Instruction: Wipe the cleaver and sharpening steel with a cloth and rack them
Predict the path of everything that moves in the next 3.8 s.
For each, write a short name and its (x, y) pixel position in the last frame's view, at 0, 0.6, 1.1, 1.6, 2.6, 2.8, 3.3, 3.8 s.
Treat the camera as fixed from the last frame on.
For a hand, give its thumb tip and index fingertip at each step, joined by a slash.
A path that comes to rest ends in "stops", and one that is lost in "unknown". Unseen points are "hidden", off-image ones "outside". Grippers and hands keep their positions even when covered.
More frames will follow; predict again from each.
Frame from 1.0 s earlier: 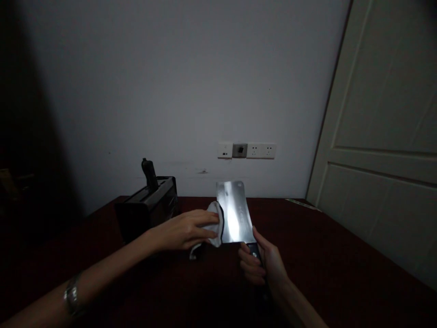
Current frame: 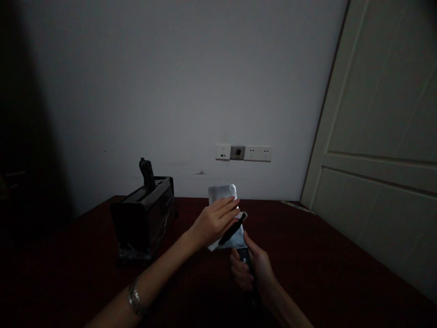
steel cleaver with black handle: (233, 235) (230, 230) (227, 236) (228, 234) (232, 225) (231, 229) (236, 216) (234, 217)
white cloth with dark edge: (229, 229) (221, 222) (217, 211) (217, 211) (227, 221) (225, 202) (228, 219) (227, 215)
left hand: (236, 221)/(241, 211) (234, 231)/(244, 219) (231, 218)/(238, 213) (227, 220)/(233, 221) (232, 231)/(239, 229) (226, 211)/(233, 210) (235, 238)/(246, 239) (234, 237)/(249, 242)
right hand: (242, 233)/(239, 258) (242, 234)/(238, 259) (241, 236)/(237, 265) (242, 236)/(238, 266) (248, 236)/(243, 262) (247, 234)/(243, 263) (253, 230)/(249, 259) (251, 229)/(247, 259)

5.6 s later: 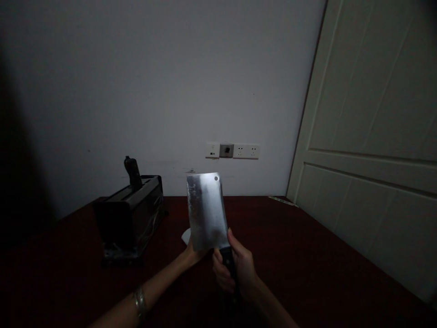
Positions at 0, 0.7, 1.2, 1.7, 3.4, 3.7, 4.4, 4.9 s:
steel cleaver with black handle: (210, 222) (211, 225) (204, 217) (205, 212) (208, 211) (207, 210) (201, 212) (200, 210)
white cloth with dark edge: hidden hidden (190, 255) (194, 258) (182, 257) stops
right hand: (228, 228)/(221, 262) (225, 231)/(214, 258) (218, 226)/(206, 250) (216, 218)/(205, 236) (219, 220)/(202, 237) (216, 224)/(199, 234) (207, 227)/(189, 238) (205, 226)/(188, 240)

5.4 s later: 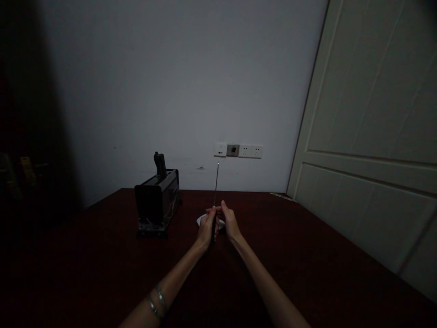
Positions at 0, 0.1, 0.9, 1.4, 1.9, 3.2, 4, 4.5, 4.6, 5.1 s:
steel cleaver with black handle: (216, 192) (217, 193) (209, 195) (208, 196) (204, 196) (211, 200) (209, 197) (210, 199) (209, 198) (208, 197)
white cloth with dark edge: (207, 221) (207, 221) (207, 221) (214, 229) (211, 229) (209, 177) (204, 187) (206, 178) (205, 192) (205, 186)
left hand: (214, 207)/(218, 224) (215, 207)/(218, 222) (202, 204)/(205, 218) (201, 207)/(202, 221) (197, 205)/(199, 220) (204, 209)/(204, 226) (201, 205)/(203, 224) (203, 206)/(205, 226) (201, 205)/(204, 224) (200, 205)/(203, 223)
right hand: (222, 201)/(210, 213) (222, 201)/(210, 213) (226, 212)/(227, 213) (219, 228)/(217, 219) (222, 225)/(216, 222) (214, 183)/(206, 169) (201, 192)/(198, 181) (203, 184)/(201, 174) (201, 195)/(198, 185) (203, 193)/(200, 182)

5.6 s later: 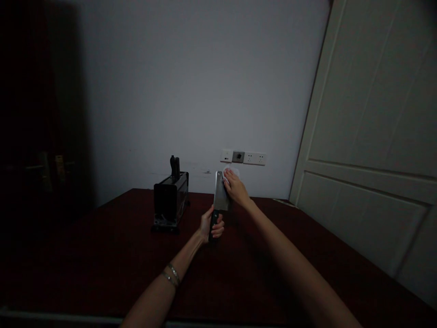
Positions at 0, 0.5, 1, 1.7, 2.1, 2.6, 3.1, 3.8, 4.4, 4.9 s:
white cloth with dark edge: (231, 177) (229, 181) (220, 191) (224, 200) (230, 181) (231, 179) (227, 186) (229, 181) (225, 186) (222, 196)
right hand: (224, 180)/(223, 172) (224, 187)/(220, 178) (215, 201)/(210, 190) (221, 213)/(213, 203) (225, 188)/(220, 180) (228, 184)/(222, 177) (226, 196)/(219, 188) (227, 188)/(221, 182) (224, 196)/(217, 188) (223, 208)/(214, 199)

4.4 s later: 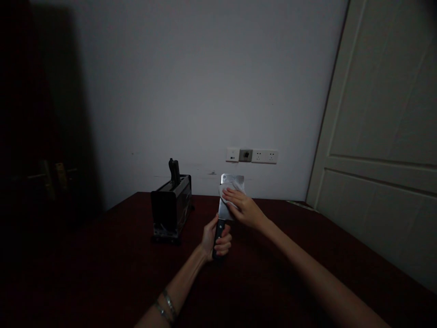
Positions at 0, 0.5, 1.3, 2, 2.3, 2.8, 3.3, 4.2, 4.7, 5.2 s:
steel cleaver with black handle: (228, 206) (228, 204) (227, 204) (235, 211) (235, 211) (235, 211) (235, 211) (235, 209) (237, 211) (238, 206)
white cloth with dark edge: (230, 193) (227, 205) (227, 191) (237, 183) (234, 183) (244, 182) (247, 181) (246, 195) (239, 195) (230, 201)
left hand: (219, 214)/(222, 236) (218, 213)/(221, 234) (219, 213)/(220, 234) (226, 218)/(227, 241) (226, 218)/(228, 241) (227, 220)/(230, 243) (226, 219)/(229, 241) stops
right hand: (230, 205)/(221, 196) (228, 221)/(217, 210) (226, 203)/(217, 195) (231, 192)/(223, 184) (228, 192)/(223, 184) (237, 186)/(235, 177) (240, 188)/(237, 176) (243, 214)/(234, 202) (240, 214)/(228, 205) (236, 213)/(223, 205)

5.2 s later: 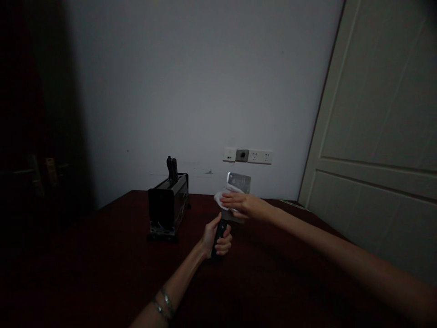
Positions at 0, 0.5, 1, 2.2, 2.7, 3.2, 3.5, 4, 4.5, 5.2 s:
white cloth with dark edge: (227, 199) (231, 185) (229, 202) (238, 176) (249, 175) (251, 180) (245, 193) (241, 216) (237, 186) (233, 207)
right hand: (233, 210)/(220, 202) (233, 203)/(220, 196) (233, 219)/(221, 209) (237, 187)/(230, 179) (250, 188)/(242, 177) (252, 194)/(244, 183) (249, 210)/(239, 198) (246, 240)/(234, 229) (245, 196)/(235, 185) (235, 229)/(224, 217)

